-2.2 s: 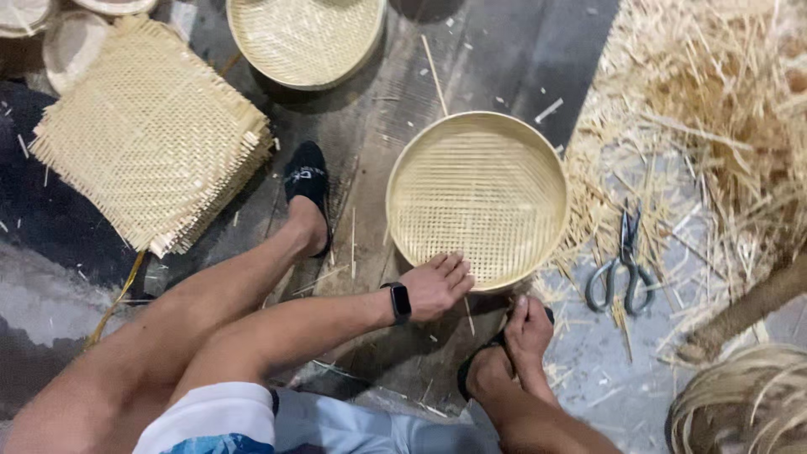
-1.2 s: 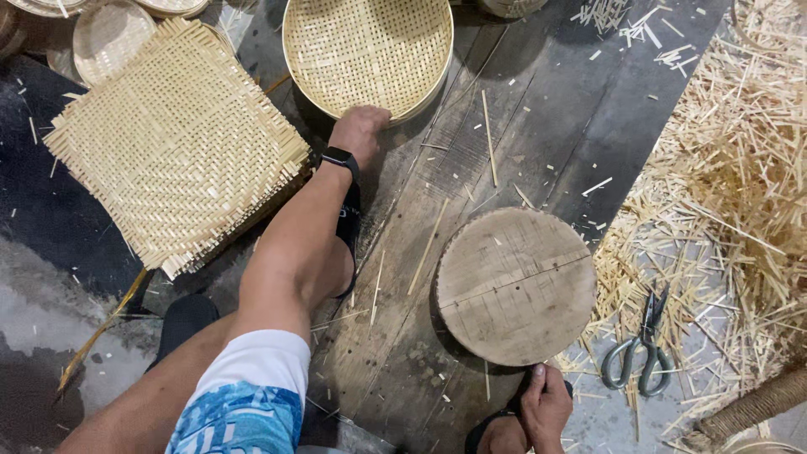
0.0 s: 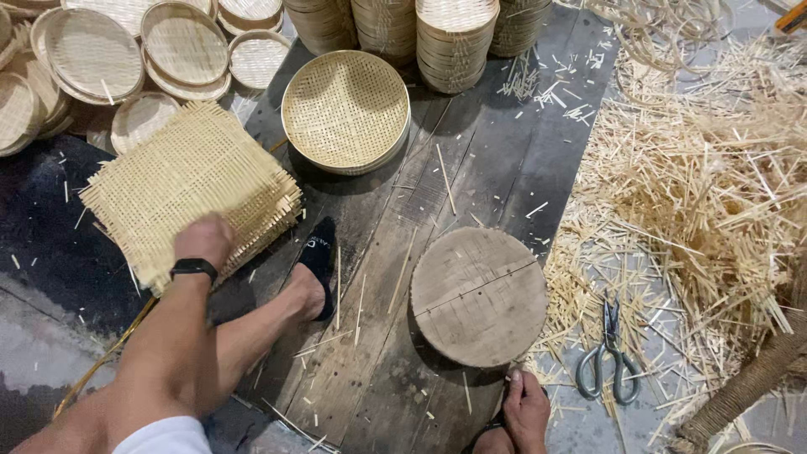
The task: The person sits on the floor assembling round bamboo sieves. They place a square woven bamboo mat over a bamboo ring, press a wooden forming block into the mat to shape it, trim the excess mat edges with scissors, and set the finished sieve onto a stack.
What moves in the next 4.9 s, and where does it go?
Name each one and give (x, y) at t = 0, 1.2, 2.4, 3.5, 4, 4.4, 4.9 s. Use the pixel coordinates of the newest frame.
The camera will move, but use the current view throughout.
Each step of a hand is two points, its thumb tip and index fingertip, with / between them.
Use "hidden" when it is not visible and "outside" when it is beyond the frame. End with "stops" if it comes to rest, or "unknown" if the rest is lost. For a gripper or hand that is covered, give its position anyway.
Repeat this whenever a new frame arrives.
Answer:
square woven bamboo mat: (187, 192) (470, 302) (507, 327) (453, 303) (467, 308) (472, 300) (472, 300)
thin bamboo ring: hidden hidden hidden hidden outside (638, 339) (517, 328)
left hand: (227, 222)/(217, 230) (404, 285)/(396, 281) (463, 374)/(464, 371) (434, 373)/(441, 309) (475, 346)/(462, 281) (481, 237)/(513, 254) (419, 224)/(420, 253)
right hand: (517, 374)/(513, 372) (519, 331)/(563, 323) (463, 356)/(476, 323) outside outside outside (698, 319)/(637, 334)

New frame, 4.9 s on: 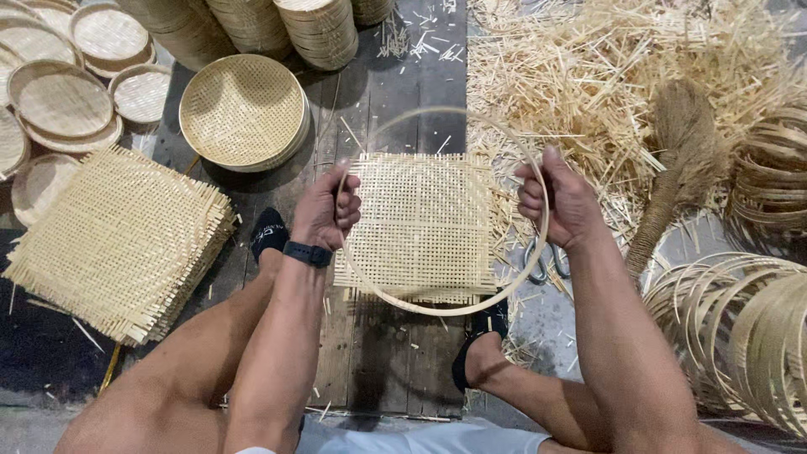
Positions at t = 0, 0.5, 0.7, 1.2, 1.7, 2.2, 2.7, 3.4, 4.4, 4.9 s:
square woven bamboo mat: (416, 227) (416, 227) (416, 227) (416, 227) (416, 227) (416, 227) (416, 227) (421, 241) (410, 249) (410, 246)
thin bamboo ring: (441, 211) (444, 192) (452, 204) (422, 217) (418, 231) (419, 231) (418, 231) (421, 244) (410, 250) (410, 246)
left hand: (339, 162)/(348, 185) (340, 175)/(349, 192) (345, 180)/(354, 202) (351, 212)/(343, 200) (354, 231)/(348, 225) (358, 225)/(352, 221) (358, 226)/(352, 223) (407, 179)/(405, 178) (412, 180)/(404, 190) (391, 169)/(384, 168)
right hand: (553, 146)/(523, 177) (555, 155)/(525, 180) (566, 169)/(548, 195) (491, 223)/(494, 220) (481, 238)/(486, 230) (476, 232)/(482, 228) (474, 232)/(482, 229) (388, 308)/(394, 258) (465, 208)/(464, 230) (414, 177)/(417, 183)

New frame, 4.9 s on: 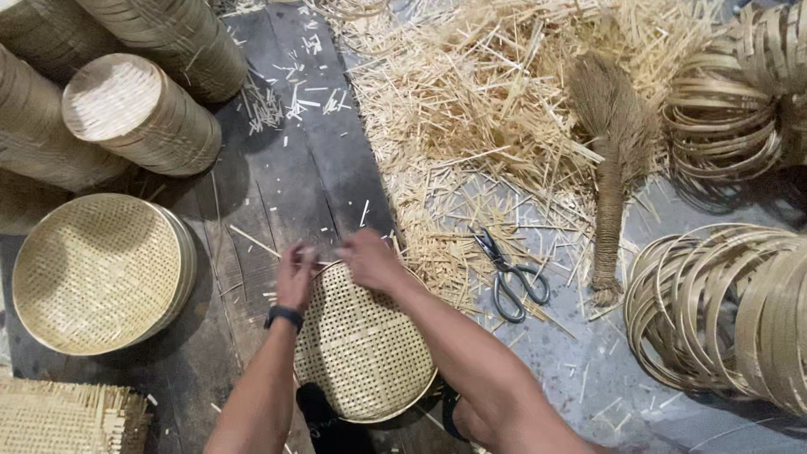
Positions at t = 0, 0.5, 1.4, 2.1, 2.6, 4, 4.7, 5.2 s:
round wooden forming block: hidden hidden hidden hidden (381, 327) (369, 326) (365, 321) (372, 327)
square woven bamboo mat: (363, 338) (366, 341) (362, 336) (367, 316) (382, 330) (369, 326) (366, 323) (373, 332)
thin bamboo ring: (363, 340) (366, 342) (362, 336) (367, 316) (381, 328) (369, 326) (365, 321) (372, 327)
metal scissors: (508, 274) (508, 274) (508, 274) (508, 274) (508, 274) (500, 268) (452, 293) (452, 288)
left hand: (312, 251)/(305, 247) (289, 297)/(299, 325) (259, 336)/(261, 341) (272, 328)/(297, 318) (274, 324)/(294, 317) (419, 326)/(375, 287) (409, 336)/(398, 286) (400, 355)/(424, 313)
right hand: (339, 256)/(347, 254) (304, 274)/(339, 276) (399, 328)/(395, 304) (437, 270)/(418, 280) (456, 277)/(434, 285) (503, 296)/(518, 276) (459, 299)/(470, 290) (457, 299)/(477, 278)

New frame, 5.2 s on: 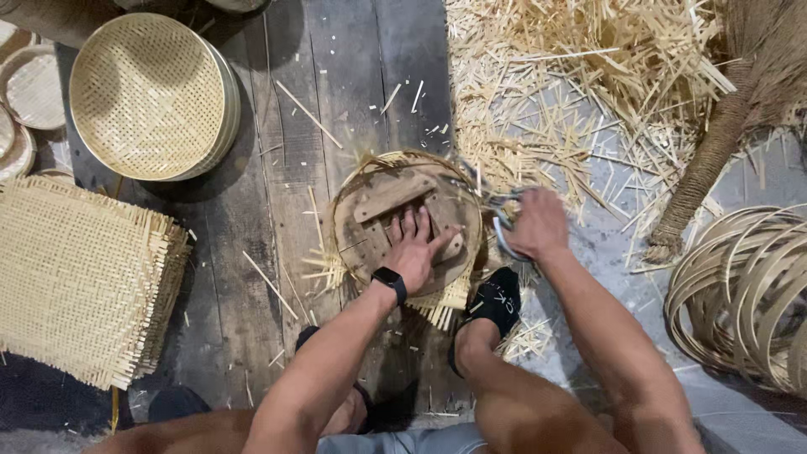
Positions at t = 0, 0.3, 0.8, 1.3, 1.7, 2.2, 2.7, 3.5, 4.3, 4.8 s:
round wooden forming block: (403, 227) (406, 232) (401, 235) (401, 238) (404, 238) (402, 242) stops
thin bamboo ring: (403, 227) (406, 232) (401, 232) (401, 236) (404, 238) (402, 242) stops
metal scissors: (497, 208) (503, 210) (493, 204) (495, 207) (485, 206) (485, 211) (491, 208) (489, 208) (488, 207) (470, 205)
left hand: (425, 260)/(460, 226) (416, 261)/(455, 245) (436, 222)/(374, 196) (445, 225)/(384, 198) (451, 250)/(405, 199) (438, 277)/(422, 211) (435, 263)/(395, 213) (444, 277)/(414, 223) (416, 294)/(422, 240) (393, 304)/(423, 250)
right hand: (498, 221)/(527, 204) (498, 224)/(531, 213) (500, 224)/(529, 200) (497, 219)/(526, 204) (505, 219)/(519, 206) (497, 227)/(515, 210) (505, 220)/(519, 213) (508, 228)/(517, 219) (496, 218)/(513, 205) (487, 218)/(511, 212)

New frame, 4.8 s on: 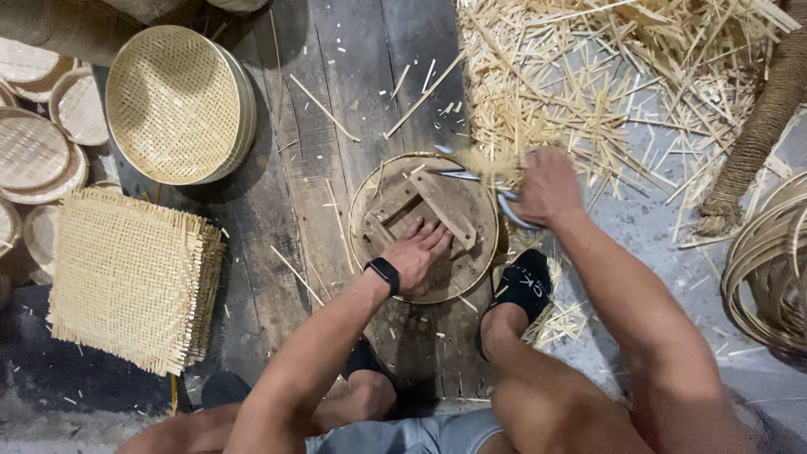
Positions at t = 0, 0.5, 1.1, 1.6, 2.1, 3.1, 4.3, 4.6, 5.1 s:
round wooden forming block: (422, 228) (418, 225) (418, 225) (416, 221) (405, 216) (417, 232) (421, 211) stops
thin bamboo ring: (422, 228) (418, 225) (418, 225) (416, 221) (408, 217) (412, 232) (421, 211) stops
metal scissors: (494, 183) (494, 177) (490, 177) (492, 171) (556, 237) (590, 193) stops
left hand: (419, 290)/(447, 233) (472, 233)/(422, 182) (450, 271)/(448, 207) (438, 266)/(452, 204) (480, 244)/(505, 185) (448, 168)/(439, 159) (366, 247)/(363, 245) (377, 261)/(377, 261) (427, 288)/(424, 291)
right hand: (514, 196)/(541, 187) (496, 194)/(531, 169) (519, 188)/(530, 181) (511, 184)/(526, 173) (574, 246)/(580, 240) (482, 228)/(485, 231) (493, 227)/(500, 226) (494, 228)/(497, 226) (488, 252)/(495, 253)

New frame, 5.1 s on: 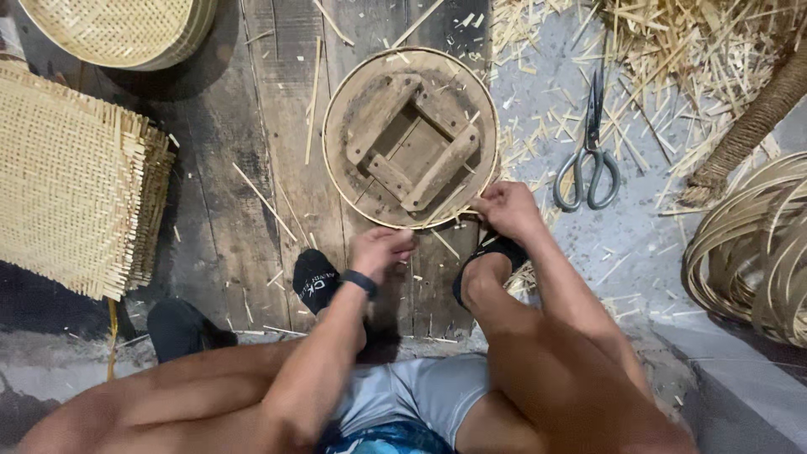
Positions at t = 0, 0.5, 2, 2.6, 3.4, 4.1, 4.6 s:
round wooden forming block: (411, 139) (412, 139) (435, 101) (508, 173) (477, 154) (451, 140) (451, 140)
square woven bamboo mat: hidden hidden (415, 80) (321, 75) (419, 139) (402, 50) outside
thin bamboo ring: (411, 139) (411, 138) (425, 97) (321, 75) (419, 139) (396, 50) outside
left hand: (404, 229)/(400, 233) (374, 210)/(373, 206) (368, 159)/(351, 115) (164, 37)/(215, 46) (330, 66)/(345, 74) (359, 163)/(379, 147) (185, 40)/(176, 14)
right hand: (474, 199)/(481, 200) (493, 152)/(497, 132) (459, 102)/(447, 90) (564, 148)/(530, 125) (540, 180)/(527, 179) (528, 183)/(524, 183) (534, 183)/(534, 183)

